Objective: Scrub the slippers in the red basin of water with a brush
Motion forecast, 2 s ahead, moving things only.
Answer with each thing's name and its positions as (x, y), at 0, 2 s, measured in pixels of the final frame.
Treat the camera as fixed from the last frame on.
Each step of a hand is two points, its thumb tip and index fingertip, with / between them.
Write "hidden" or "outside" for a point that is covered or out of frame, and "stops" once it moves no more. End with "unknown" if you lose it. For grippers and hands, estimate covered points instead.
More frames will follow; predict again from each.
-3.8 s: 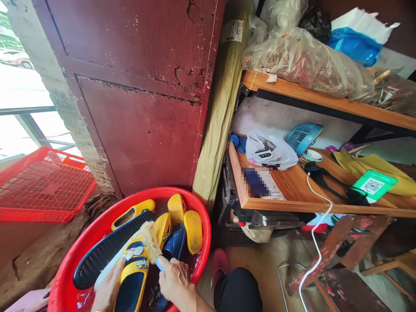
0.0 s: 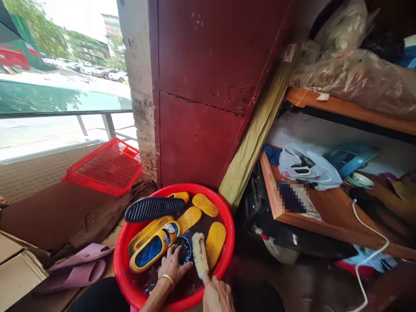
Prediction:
scrub brush with blue handle: (200, 257) (186, 248)
left hand: (186, 267)/(182, 251) (177, 244)/(186, 246)
right hand: (212, 300)/(203, 277) (197, 290)/(189, 267)

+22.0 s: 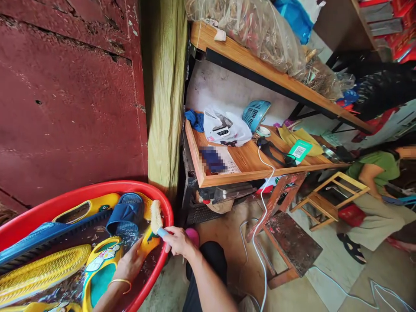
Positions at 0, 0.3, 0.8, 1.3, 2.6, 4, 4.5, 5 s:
scrub brush with blue handle: (158, 222) (158, 220) (157, 222) (157, 221) (156, 221) (111, 208) (131, 244) (80, 242)
small yellow cartoon clog: (149, 239) (135, 249) (80, 290) (107, 284) (86, 288) (61, 244) (66, 265) (66, 263)
left hand: (144, 253)/(146, 242) (127, 250)/(131, 241) (57, 300)/(67, 283) (101, 293)/(92, 286) (83, 295)/(84, 294) (79, 259)/(58, 237) (80, 257)/(92, 251) (88, 261)/(84, 248)
right hand: (164, 239)/(160, 239) (164, 238)/(161, 242) (162, 236)/(160, 237) (161, 237)/(160, 240) (162, 237)/(159, 239) (123, 244)/(121, 235) (152, 250)/(143, 239) (124, 254)/(111, 241)

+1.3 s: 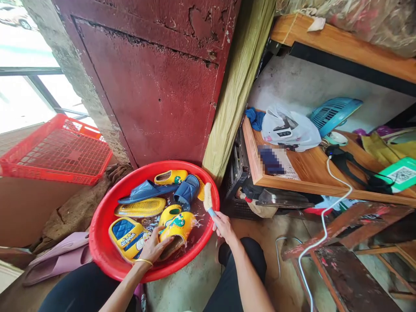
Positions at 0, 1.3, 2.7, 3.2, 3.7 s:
scrub brush with blue handle: (209, 201) (208, 201) (184, 180) (189, 212) (167, 197)
small yellow cartoon clog: (176, 232) (166, 228) (164, 194) (164, 208) (162, 207)
left hand: (171, 236)/(165, 229) (163, 232)/(162, 231) (169, 207)/(158, 189) (168, 207)/(172, 205) (170, 211)/(166, 201)
right hand: (212, 216)/(209, 218) (212, 216)/(208, 217) (188, 209)/(187, 202) (202, 223)/(197, 211) (188, 216)/(182, 204)

